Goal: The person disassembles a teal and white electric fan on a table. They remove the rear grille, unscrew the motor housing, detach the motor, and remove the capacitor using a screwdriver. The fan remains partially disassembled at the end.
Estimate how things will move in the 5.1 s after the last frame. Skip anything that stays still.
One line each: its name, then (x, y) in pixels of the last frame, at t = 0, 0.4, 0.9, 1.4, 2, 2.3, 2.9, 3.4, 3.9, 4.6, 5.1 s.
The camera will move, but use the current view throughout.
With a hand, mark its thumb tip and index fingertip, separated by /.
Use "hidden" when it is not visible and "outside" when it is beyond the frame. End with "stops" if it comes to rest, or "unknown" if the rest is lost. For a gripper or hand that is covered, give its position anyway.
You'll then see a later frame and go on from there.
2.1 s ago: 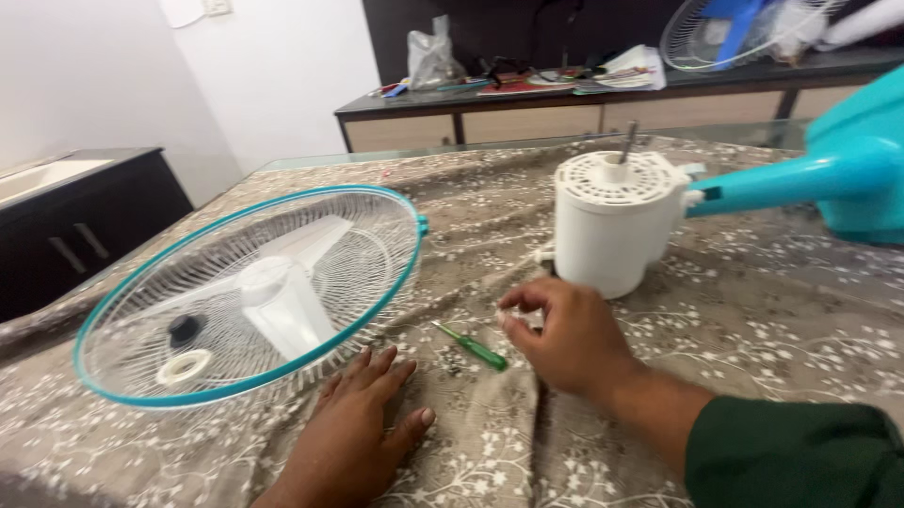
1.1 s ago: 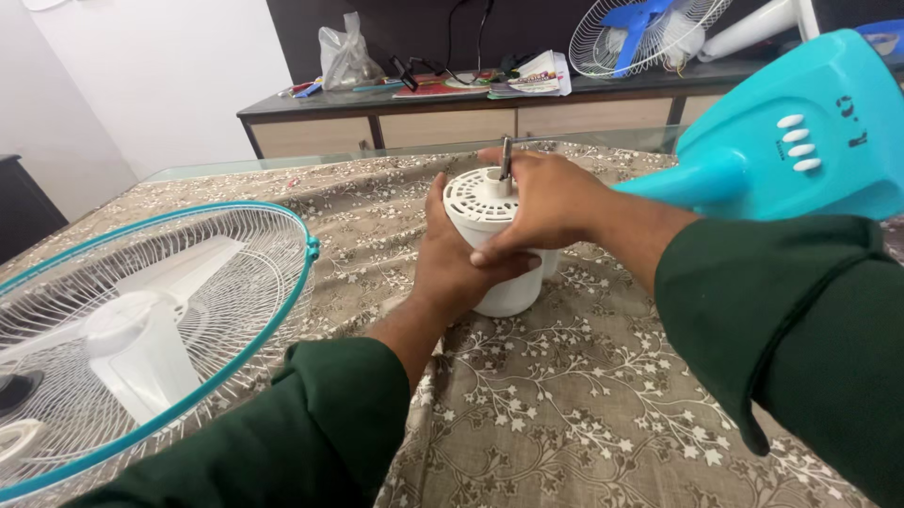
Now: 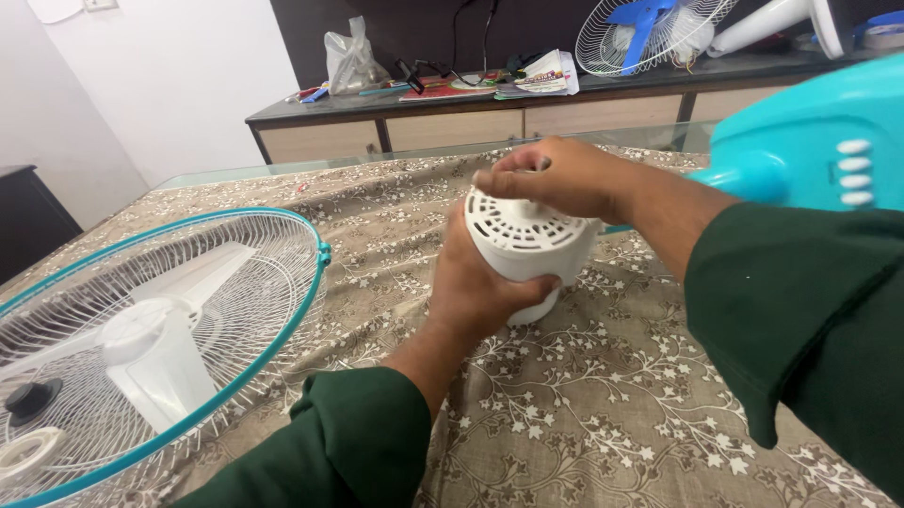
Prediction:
teal fan stand with motor: (763, 176) (764, 181) (769, 184) (762, 185) (750, 185) (752, 186) (638, 236) stops
white cylindrical motor housing: (534, 265) (533, 267) (534, 266) (525, 268) (522, 268) (521, 270) (517, 259) (530, 257) (487, 287) stops
round white vented motor cover: (525, 219) (530, 217) (526, 211) (513, 204) (510, 205) (511, 201) (539, 127) (699, 124) (550, 286) (194, 380) outside
left hand: (553, 283)/(490, 196) (557, 288)/(498, 190) (552, 285)/(486, 180) (548, 280)/(481, 187) (548, 279)/(486, 193) (549, 274)/(475, 192) (543, 277)/(477, 194) (556, 283)/(442, 186) (437, 306)/(428, 298) (72, 424)/(116, 427) outside
right hand: (485, 188)/(495, 183) (495, 212)/(493, 190) (494, 211)/(501, 171) (533, 269)/(504, 174) (516, 269)/(499, 178) (504, 267)/(513, 159) (534, 188)/(529, 84) (775, 89)/(656, 86) (595, 347)/(493, 252) (312, 300)/(276, 365) (347, 376)/(357, 379)

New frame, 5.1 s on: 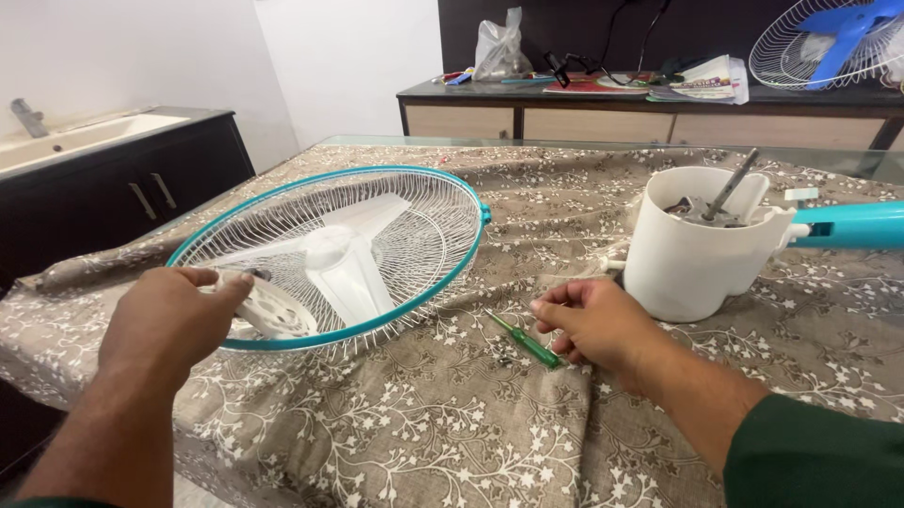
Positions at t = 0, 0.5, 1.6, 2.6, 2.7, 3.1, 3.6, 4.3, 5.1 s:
teal fan stand with motor: (869, 226) (869, 226) outside outside outside outside outside stops
white cylindrical motor housing: (692, 251) (692, 251) (731, 241) (749, 260) (742, 260) (722, 280) (761, 293) (732, 260) (739, 262)
round white vented motor cover: (266, 305) (308, 311) stops
white wing knob bolt: (801, 196) (801, 196) (801, 196) (801, 196) (801, 196) (801, 196) (801, 196) (830, 253) (821, 251)
left hand: (244, 283)/(210, 282) (303, 237)/(281, 224) (647, 213)/(725, 252) (690, 221)/(726, 240) (681, 222)/(701, 247) (655, 250)/(636, 280) (798, 265)/(759, 217) (817, 325)/(790, 279) (816, 327)/(777, 285)
right hand: (537, 307)/(539, 314) (559, 306)/(561, 311) outside outside outside outside/(893, 287) (817, 287)/(876, 308) (846, 271)/(834, 247) (831, 268)/(851, 251)

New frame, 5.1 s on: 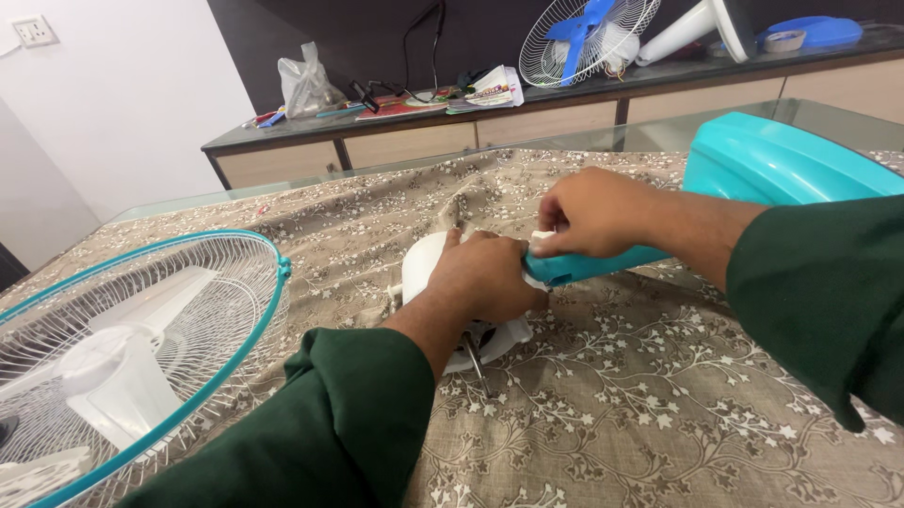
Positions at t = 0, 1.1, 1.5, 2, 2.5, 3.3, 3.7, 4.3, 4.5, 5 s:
teal fan stand with motor: (734, 183) (734, 183) (734, 183) (734, 183) (734, 183) (734, 183) (734, 183) (707, 229) (707, 222) (684, 189)
white cylindrical motor housing: (445, 282) (442, 276) (442, 278) (438, 275) (449, 317) (449, 317) (449, 317) (449, 317) (449, 302) (457, 305)
white wing knob bolt: (542, 236) (545, 219) (546, 238) (548, 210) (523, 281) (274, 453) hidden hidden hidden hidden
white oscillation pull pin: hidden hidden hidden hidden hidden (393, 300) (393, 300) (393, 300) (407, 305) (442, 320)
left hand: (542, 308)/(516, 276) (543, 306)/(521, 267) (545, 306)/(519, 265) (539, 299)/(515, 252) (510, 276)/(501, 252) (273, 442)/(266, 421) (293, 430)/(274, 401) (389, 290)/(391, 301) (396, 267)/(400, 299) (398, 281)/(406, 312)
right hand: (548, 250)/(558, 231) (545, 225)/(538, 203) (541, 229)/(531, 204) (550, 222)/(541, 210) (552, 284)/(544, 271) (532, 420)/(556, 407) (533, 422)/(555, 414) (625, 228)/(628, 257) (625, 233)/(617, 247) (591, 213)/(612, 214)

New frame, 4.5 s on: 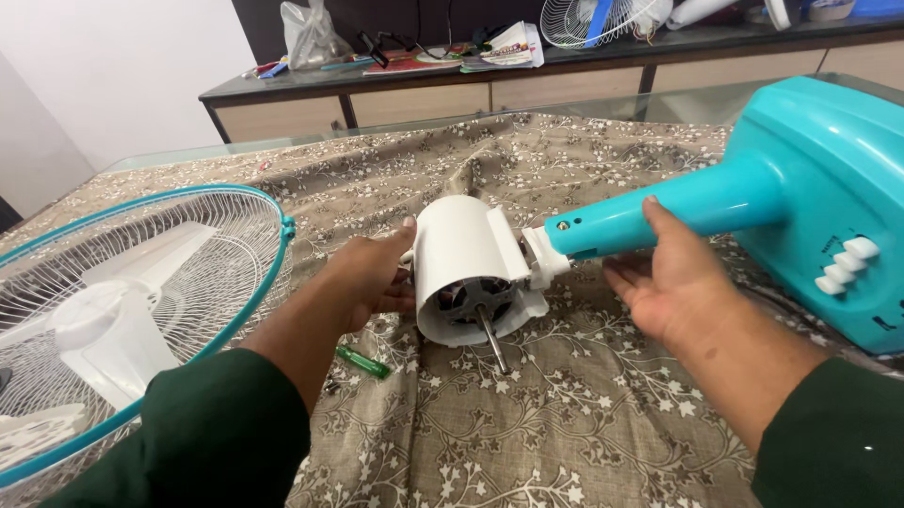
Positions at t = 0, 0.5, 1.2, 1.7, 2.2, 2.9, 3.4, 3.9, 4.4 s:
teal fan stand with motor: (756, 190) (745, 147) (429, 130) (397, 143) (435, 204) stops
white cylindrical motor housing: (469, 262) (474, 267) (513, 263) (523, 262) (539, 270) (539, 280) stops
white oscillation pull pin: (416, 268) (452, 285) (509, 312) (527, 320) (547, 324) (533, 333) (533, 328) stops
left hand: (405, 227)/(408, 262) (406, 243)/(414, 275) (526, 318)/(546, 354) (545, 328)/(568, 347) (524, 364)/(444, 277) (521, 353)/(464, 248) (528, 351)/(464, 245) (528, 349)/(464, 242) (522, 354)/(463, 242)
right hand: (650, 203)/(640, 218) (617, 179)/(639, 182) (473, 152)/(474, 164) (450, 180)/(458, 171) (577, 301)/(583, 317) (534, 350)/(541, 345) (533, 352)/(568, 345) (538, 332)/(560, 357) (542, 334)/(561, 364)

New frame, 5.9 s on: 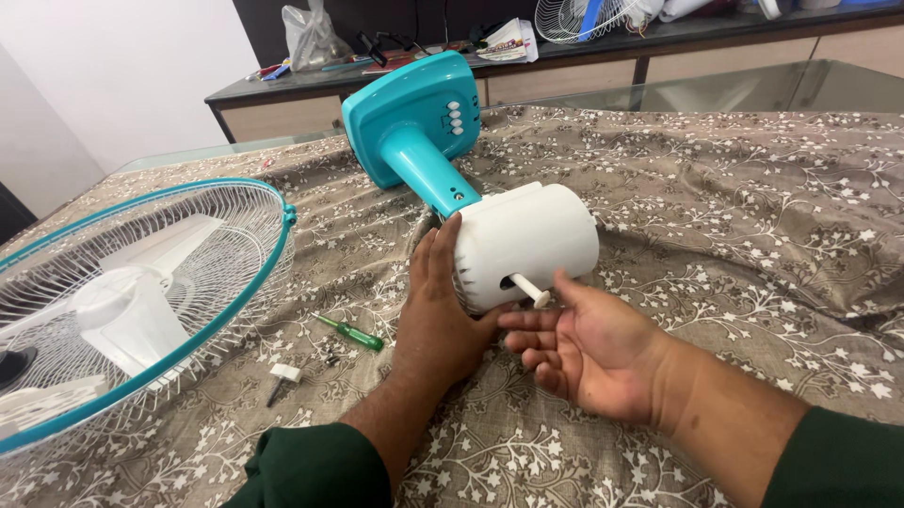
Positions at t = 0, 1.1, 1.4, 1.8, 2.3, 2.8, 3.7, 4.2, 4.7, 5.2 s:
white oscillation pull pin: (530, 289) (529, 289) (531, 289) (533, 290) (532, 289) (530, 287) (533, 289) (541, 299) (478, 307) (265, 392)
left hand: (513, 310)/(451, 212) (512, 310)/(452, 213) (511, 312)/(451, 214) (513, 311)/(451, 213) (512, 310)/(450, 214) (513, 310)/(451, 214) (511, 310)/(449, 213) (513, 309)/(446, 210) (453, 337)/(409, 243) (250, 426)/(245, 403)
right hand: (543, 275)/(513, 323) (547, 276)/(527, 318) (546, 278)/(530, 318) (549, 278)/(534, 316) (554, 276)/(525, 323) (555, 277)/(540, 314) (551, 279)/(534, 312) (550, 303)/(556, 326) (491, 301)/(485, 337) (272, 371)/(276, 375)

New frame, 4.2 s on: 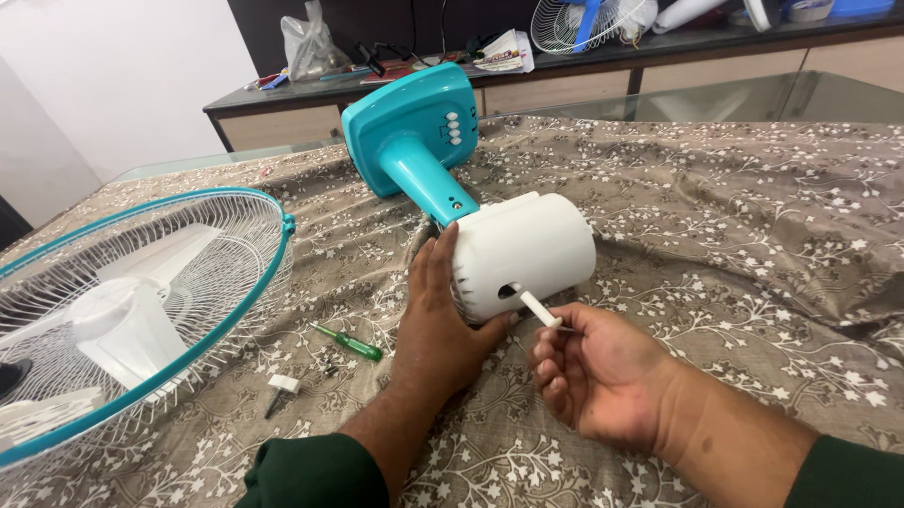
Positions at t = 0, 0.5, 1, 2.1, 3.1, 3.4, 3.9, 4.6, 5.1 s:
teal fan stand with motor: (405, 158) (405, 158) (405, 158) (405, 158) (405, 158) (413, 156) (425, 150) (455, 136) (453, 135)
white cylindrical motor housing: (523, 255) (508, 262) (508, 262) (508, 262) (525, 240) (522, 234) (519, 226) (360, 239) (385, 196)
white oscillation pull pin: (540, 310) (477, 318) (263, 403) hidden (252, 395) (252, 395) (252, 395) hidden hidden
left hand: (512, 320)/(446, 222) (453, 349)/(409, 255) (248, 439)/(244, 415) (329, 390)/(307, 361) (516, 311)/(451, 215) (516, 302)/(459, 212) (510, 292)/(451, 210) (364, 301)/(280, 251) (394, 237)/(314, 207)
right hand: (549, 314)/(555, 338) (490, 312)/(484, 348) (271, 383)/(275, 386) (359, 323)/(364, 326) (549, 159)/(552, 198) (496, 177)/(507, 210) (485, 196)/(491, 225) (498, 188)/(501, 203) (529, 164)/(538, 173)

